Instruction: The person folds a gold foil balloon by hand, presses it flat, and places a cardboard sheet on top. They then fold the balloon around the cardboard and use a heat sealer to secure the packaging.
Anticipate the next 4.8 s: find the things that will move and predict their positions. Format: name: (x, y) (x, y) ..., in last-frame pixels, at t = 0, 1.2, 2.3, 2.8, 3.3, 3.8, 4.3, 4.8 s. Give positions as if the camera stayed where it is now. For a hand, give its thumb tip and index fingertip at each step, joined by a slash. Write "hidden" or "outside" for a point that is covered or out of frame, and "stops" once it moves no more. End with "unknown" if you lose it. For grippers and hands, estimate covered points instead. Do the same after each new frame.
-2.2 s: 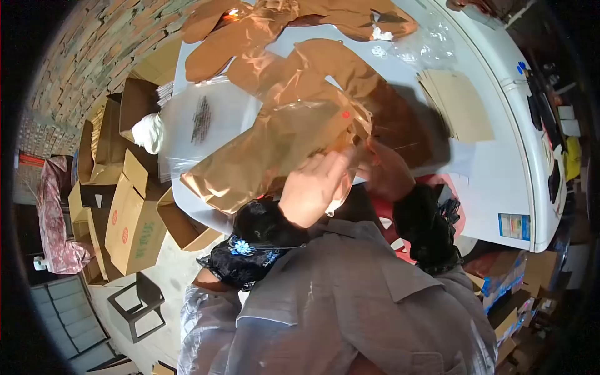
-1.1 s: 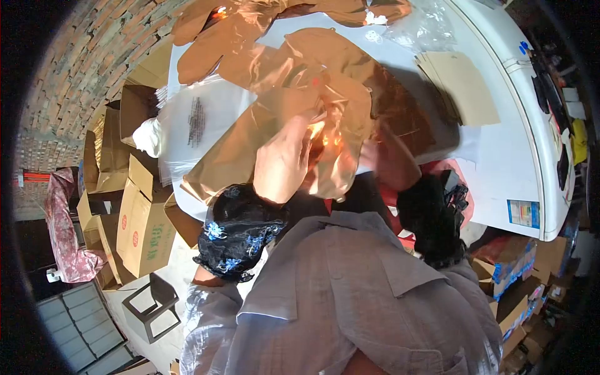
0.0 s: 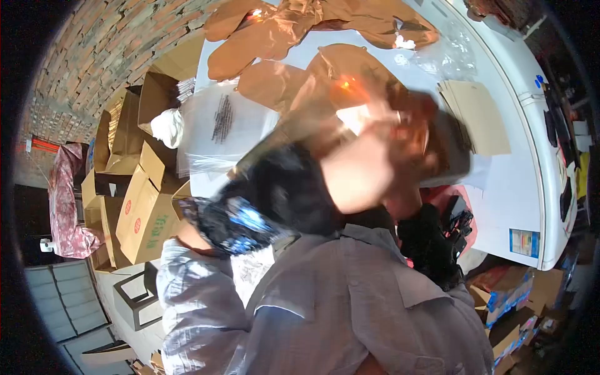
gold foil balloon: (323, 112) (316, 164) (341, 148) (344, 156) (335, 155) (333, 156) (333, 143) (345, 140)
left hand: (402, 184)/(420, 165) (223, 213)/(225, 211) (326, 223)/(329, 223) (328, 216)/(333, 217) (335, 230)/(338, 216) (303, 216)/(308, 202) (294, 186)/(290, 174) (287, 184)/(277, 169)
right hand: (392, 162)/(374, 163) (399, 173)/(387, 178) (376, 205)/(370, 208) (394, 195)/(385, 199) (390, 198)/(382, 196) (372, 214)/(365, 211) (364, 197)/(355, 195) (357, 194)/(347, 191)

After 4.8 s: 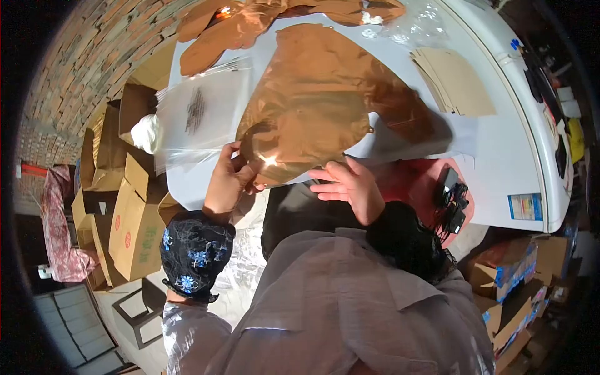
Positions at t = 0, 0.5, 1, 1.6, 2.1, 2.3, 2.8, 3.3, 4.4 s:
right hand: (334, 161)/(324, 163) (328, 163)/(319, 162) (323, 167)/(313, 169) (324, 165)/(314, 173) (324, 165)/(313, 172) (325, 163)/(314, 172) (340, 156)/(314, 179) (357, 157)/(327, 180) (360, 161)/(333, 181)

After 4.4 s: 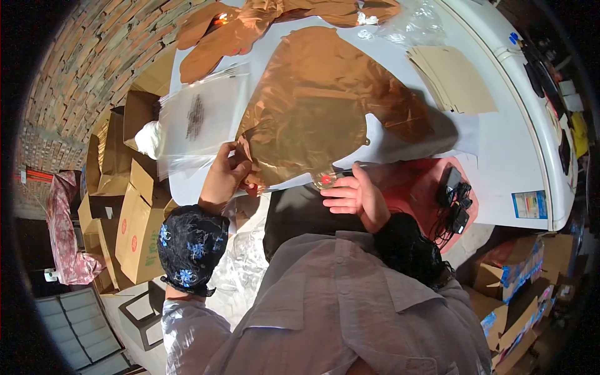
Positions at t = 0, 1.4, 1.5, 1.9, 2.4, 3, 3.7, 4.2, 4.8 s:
left hand: (250, 163)/(245, 149) (246, 169)/(242, 154) (245, 169)/(241, 154) (245, 170)/(241, 154) (247, 170)/(244, 153) (252, 173)/(246, 158) (259, 173)/(251, 154) (260, 174)/(252, 156) (249, 169)/(237, 140)
right hand: (357, 163)/(332, 183) (357, 159)/(330, 180) (355, 158)/(329, 179) (349, 159)/(327, 174) (350, 158)/(329, 173) (363, 157)/(341, 170) (369, 155)/(350, 167) (400, 121)/(407, 103) (399, 122)/(405, 105)

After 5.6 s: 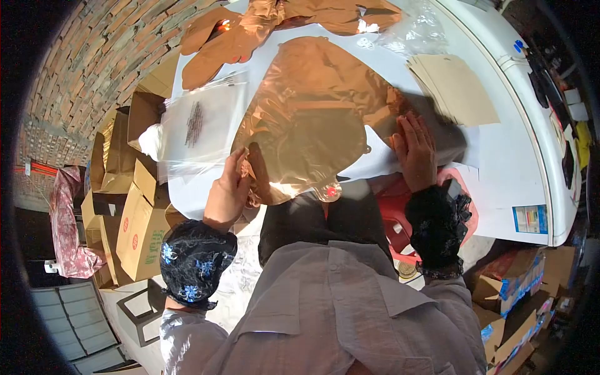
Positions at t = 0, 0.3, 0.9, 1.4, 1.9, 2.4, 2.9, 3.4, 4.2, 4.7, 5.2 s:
gold foil balloon: (311, 120) (310, 119) (307, 118) (293, 77) (304, 74) (304, 71) (303, 47) stops
gold foil balloon: (267, 14) (267, 14) (267, 14) (267, 14) (267, 14) (267, 14) (267, 14) (279, 3) outside (284, 6) (279, 7)
left hand: (242, 178)/(240, 148) (242, 180)/(241, 150) (229, 170)/(230, 157) (275, 47)/(268, 53) (278, 46)/(275, 40) (285, 45)/(282, 36) (269, 51)/(269, 37) (247, 85)/(254, 64) (257, 98)/(264, 76) stops
right hand: (398, 136)/(403, 118) (398, 135)/(404, 117) (400, 135)/(405, 117) (407, 117)/(407, 101) (344, 48)/(343, 39) (346, 49)/(344, 41) (348, 29)/(347, 24) (346, 16)/(348, 14) (322, 16)/(322, 15) (371, 15)/(377, 14) (378, 16)/(384, 17)

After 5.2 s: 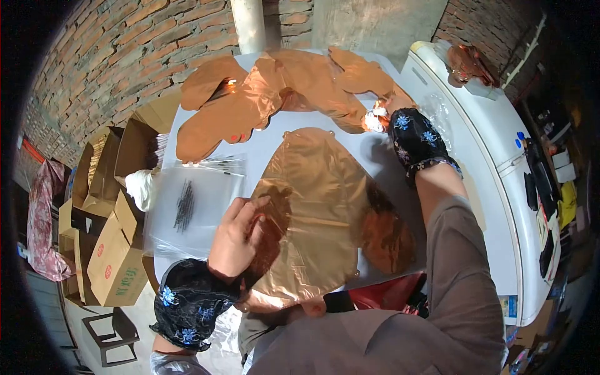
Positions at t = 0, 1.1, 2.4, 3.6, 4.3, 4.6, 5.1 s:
gold foil balloon: (291, 80) (301, 80) (476, 118) (342, 278) (275, 268) (295, 264) (305, 247)
right hand: (388, 104)/(393, 105) (393, 43)/(396, 45) (536, 79)/(513, 58) (456, 251)/(390, 171) (336, 299)/(335, 297) (335, 303)/(336, 298) (349, 284)/(346, 284)

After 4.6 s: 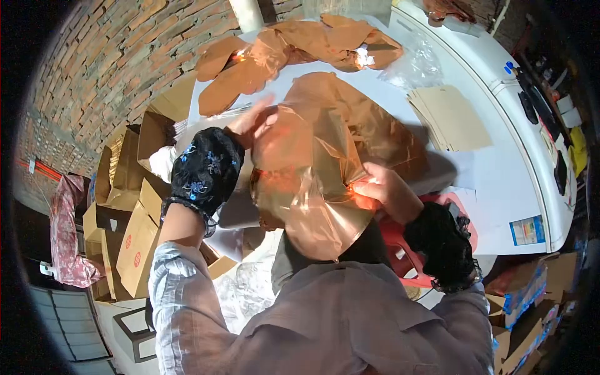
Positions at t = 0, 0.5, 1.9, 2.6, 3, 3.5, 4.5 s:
gold foil balloon: (314, 164) (322, 153) (335, 150) (334, 149) (335, 147) stops
left hand: (275, 98)/(287, 109) (297, 107)/(296, 90) (295, 113)/(295, 93) (288, 109)/(290, 94) (288, 108)/(289, 94) (290, 105)/(293, 90) (292, 104)/(294, 89)
right hand: (355, 188)/(356, 187) (366, 174)/(364, 179) (378, 189)/(377, 178) (370, 198)/(363, 188) (371, 200)/(363, 189) (370, 199)/(361, 191) (374, 194)/(365, 186)

